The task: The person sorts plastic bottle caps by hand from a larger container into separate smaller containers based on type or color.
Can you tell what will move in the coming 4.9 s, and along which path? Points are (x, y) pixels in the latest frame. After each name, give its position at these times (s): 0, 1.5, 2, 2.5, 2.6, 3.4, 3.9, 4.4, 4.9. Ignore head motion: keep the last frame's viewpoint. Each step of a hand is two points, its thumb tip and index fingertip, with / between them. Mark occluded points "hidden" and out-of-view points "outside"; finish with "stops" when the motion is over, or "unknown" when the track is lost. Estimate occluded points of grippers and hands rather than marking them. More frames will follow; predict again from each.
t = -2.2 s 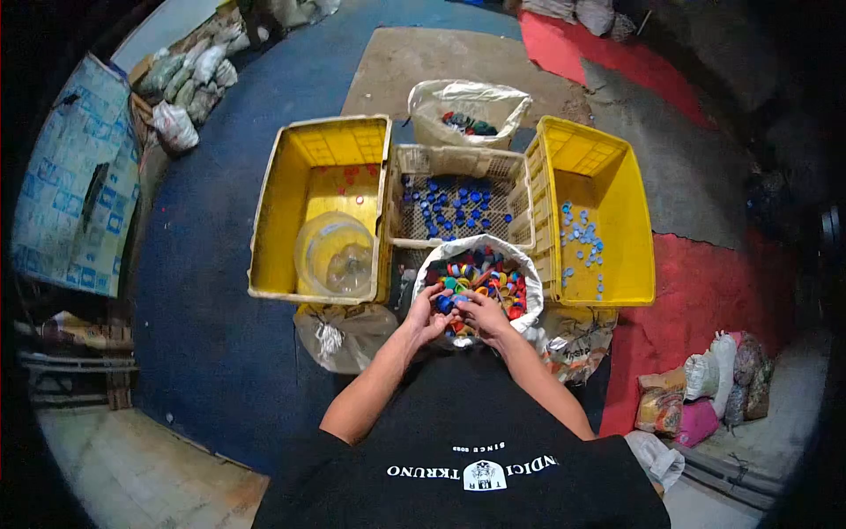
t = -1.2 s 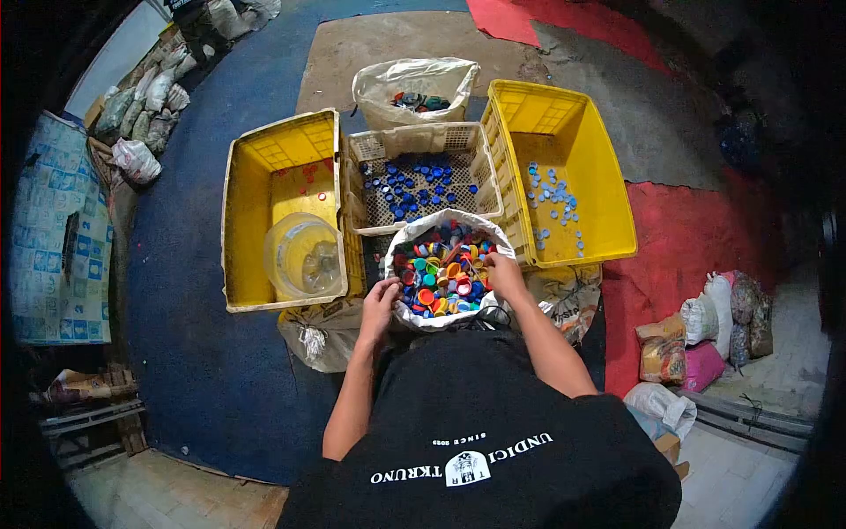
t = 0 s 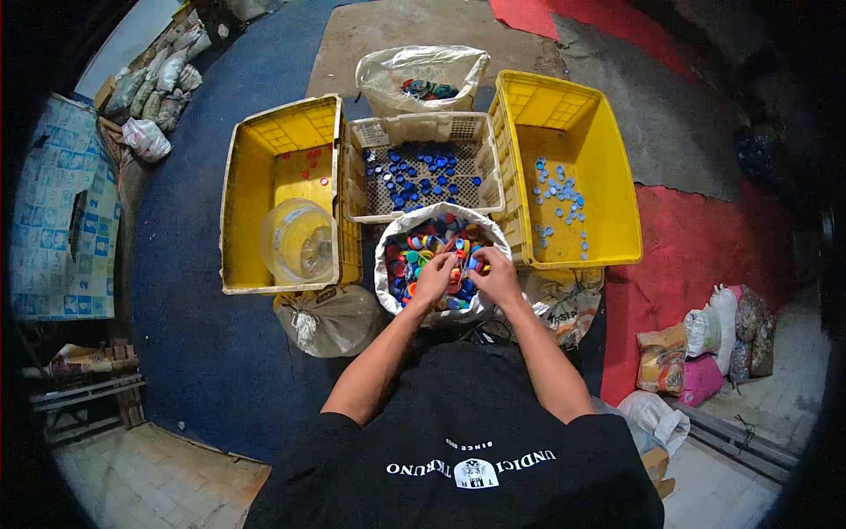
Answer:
light blue bottle cap: hidden hidden (410, 280) (405, 276) (404, 276) (397, 271) (381, 294) (413, 277) hidden
light blue bottle cap: hidden hidden hidden hidden hidden hidden hidden (431, 279) (569, 242)
left hand: (452, 254)/(457, 256) (410, 262)/(425, 261) (430, 279)/(432, 278) (428, 262)/(437, 266) (430, 262)/(440, 267) (386, 251)/(403, 252) (367, 277)/(385, 277) (405, 256)/(425, 260) (523, 180)/(536, 206)
right hand: (473, 270)/(477, 254) (430, 290)/(434, 270) (436, 289)/(439, 268) (433, 282)/(435, 262) (432, 283)/(434, 262) (457, 242)/(460, 232) (459, 236)/(461, 225) (437, 278)/(434, 268) (595, 249)/(579, 241)

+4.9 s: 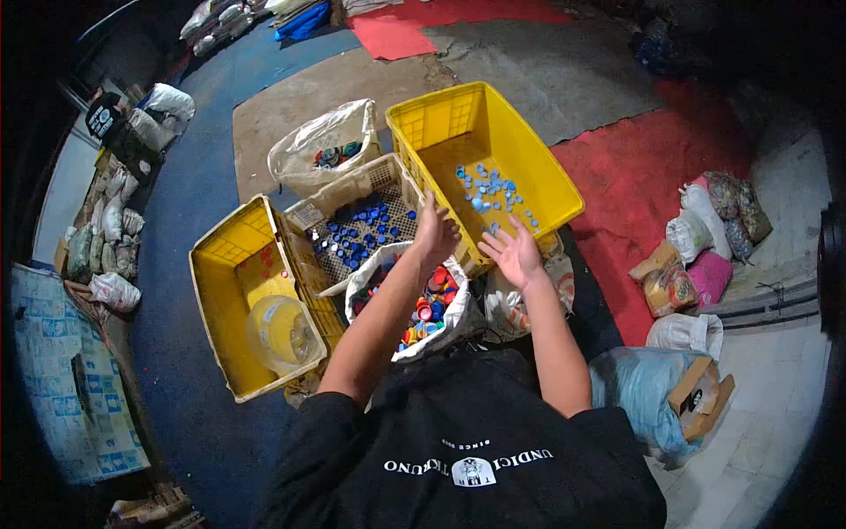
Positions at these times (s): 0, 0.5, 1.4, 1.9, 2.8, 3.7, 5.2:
red bottle caps: hidden hidden (435, 276) (471, 296) (414, 313) (247, 283) hidden
left hand: (430, 197)/(455, 212) (365, 313)/(371, 310) (410, 325)/(406, 319) (446, 303)/(448, 299) (388, 314)/(398, 306) (210, 303)/(234, 292) (376, 359)/(369, 340)
right hand: (517, 221)/(506, 222) (445, 294)/(442, 289) (436, 270)/(434, 265) (479, 289)/(473, 283) (423, 299)/(412, 303) (250, 258)/(254, 262) (405, 336)/(392, 321)

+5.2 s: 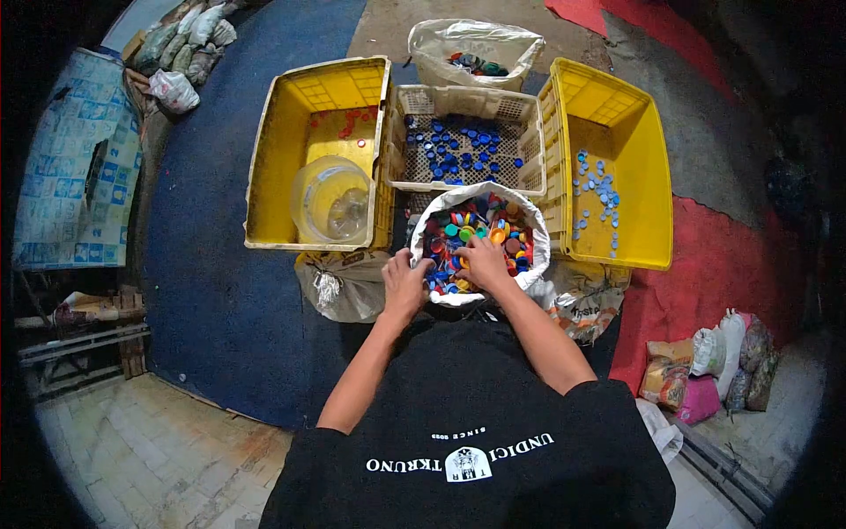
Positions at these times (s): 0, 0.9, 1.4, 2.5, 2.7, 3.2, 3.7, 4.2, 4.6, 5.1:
dark blue bottle caps: hidden hidden hidden (462, 213) (459, 144) hidden hidden hidden hidden hidden
dark blue bottle caps: hidden hidden (429, 263) (432, 163) (433, 144) hidden hidden hidden hidden hidden
red bottle caps: hidden hidden hidden hidden hidden hidden (461, 257) (490, 258) (512, 259) (499, 260)
left hand: (423, 283)/(429, 261) (456, 277)/(446, 268) (448, 262)/(440, 263) (438, 197)/(444, 206) (418, 126)/(431, 143) (419, 228)/(425, 226) (445, 288)/(435, 283) (441, 271)/(438, 262) (447, 246)/(444, 238) (432, 260)/(426, 258)
right hand: (462, 276)/(459, 254) (495, 258)/(506, 244) (466, 260)/(472, 256) (460, 195)/(457, 198) (477, 123)/(457, 130) (497, 213)/(489, 210) (461, 264)/(466, 250) (487, 257)/(491, 251) (518, 260)/(516, 249) (469, 249)/(480, 248)

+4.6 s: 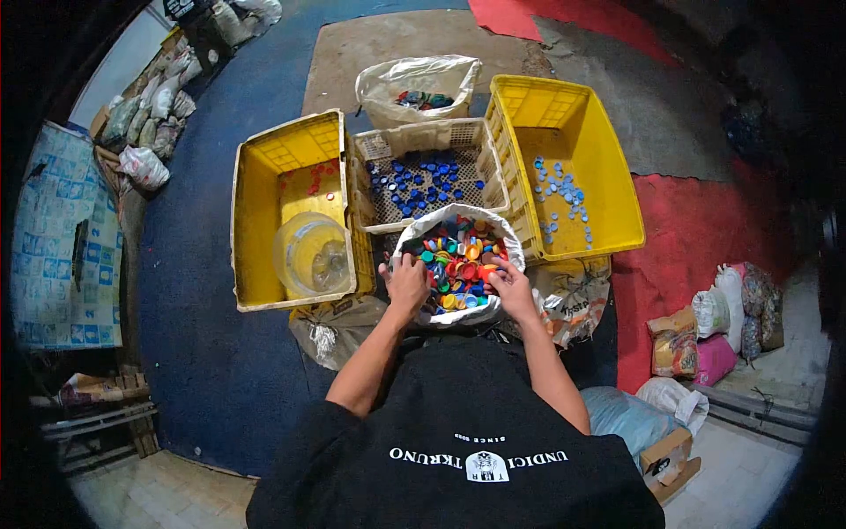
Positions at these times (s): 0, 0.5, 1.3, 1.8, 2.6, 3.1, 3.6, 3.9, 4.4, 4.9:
red bottle caps: (488, 272) (476, 276) (456, 282) (374, 289) hidden hidden hidden hidden hidden hidden
red bottle cap: hidden (410, 289) (425, 286) (358, 298) hidden hidden hidden hidden hidden hidden
red bottle caps: hidden hidden hidden hidden hidden hidden hidden (456, 264) (498, 266) (494, 268)
left hand: (426, 275)/(422, 269) (414, 290)/(408, 289) (410, 274)/(425, 273) (341, 292)/(354, 289) (319, 266)/(331, 260) (405, 267)/(410, 265) (410, 307)/(410, 306) (422, 311)/(419, 309) (430, 283)/(427, 280) (438, 287)/(424, 280)
right hand: (493, 272)/(489, 263) (447, 274)/(457, 271) (452, 271)/(444, 265) (372, 267)/(364, 278) (398, 241)/(397, 238) (477, 260)/(477, 256) (455, 273)/(457, 261) (456, 271)/(460, 256) (500, 271)/(500, 262) (498, 267)/(496, 263)

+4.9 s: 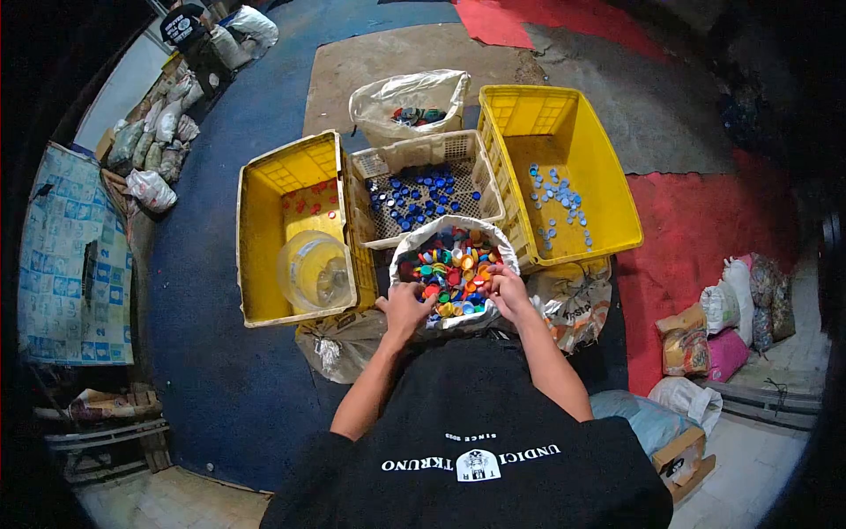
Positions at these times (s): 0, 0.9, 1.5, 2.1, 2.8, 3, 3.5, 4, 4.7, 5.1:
red bottle caps: (486, 275) (490, 281) (469, 289) (319, 225) hidden hidden hidden hidden hidden hidden
red bottle cap: (430, 292) (424, 290) (421, 289) (297, 237) hidden hidden hidden hidden hidden hidden
left hand: (432, 296)/(419, 290) (417, 287)/(420, 281) (417, 278)/(427, 275) (275, 231)/(299, 224) (373, 288)/(385, 287) (402, 272)/(411, 274) (426, 292)/(431, 293) (421, 296)/(424, 295) (472, 298)/(471, 288) (470, 292)/(466, 276)
right hand: (491, 274)/(489, 270) (488, 269)/(481, 266) (471, 267)/(461, 273) (316, 190)/(303, 205) (468, 263)/(465, 263) (472, 273)/(473, 270) (473, 279)/(469, 272) (476, 280)/(474, 272) (490, 274)/(487, 261) (481, 274)/(484, 265)

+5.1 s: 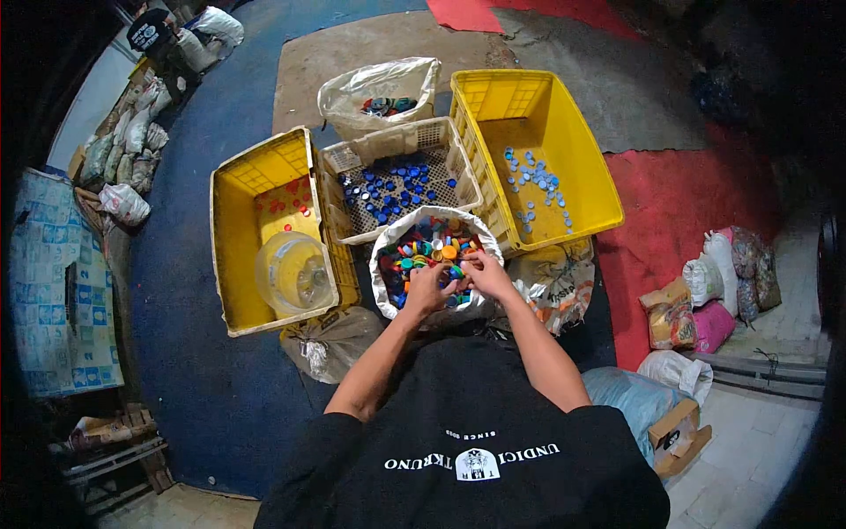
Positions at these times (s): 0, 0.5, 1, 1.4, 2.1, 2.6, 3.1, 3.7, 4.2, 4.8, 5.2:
blue bottle caps: hidden hidden (431, 270) (425, 271) hidden hidden hidden (427, 242) hidden hidden hidden
dark blue bottle caps: (444, 278) hidden hidden hidden hidden hidden hidden (401, 244) hidden hidden hidden
left hand: (454, 283)/(448, 267) (433, 278)/(426, 268) (414, 278)/(413, 266) (421, 283)/(415, 263) (397, 260)/(405, 255) (422, 281)/(420, 276) (440, 280)/(437, 277) (387, 236)/(403, 239) (361, 256)/(366, 252) (415, 281)/(408, 274) (406, 272)/(401, 265)
right hand: (464, 265)/(466, 255) (452, 267)/(454, 248) (446, 262)/(433, 260) (428, 272)/(421, 272) (452, 250)/(449, 247) (447, 280)/(456, 278) (452, 282)/(455, 277) (424, 226)/(421, 228) (457, 232)/(456, 232) (441, 283)/(442, 275) (454, 278)/(457, 272)

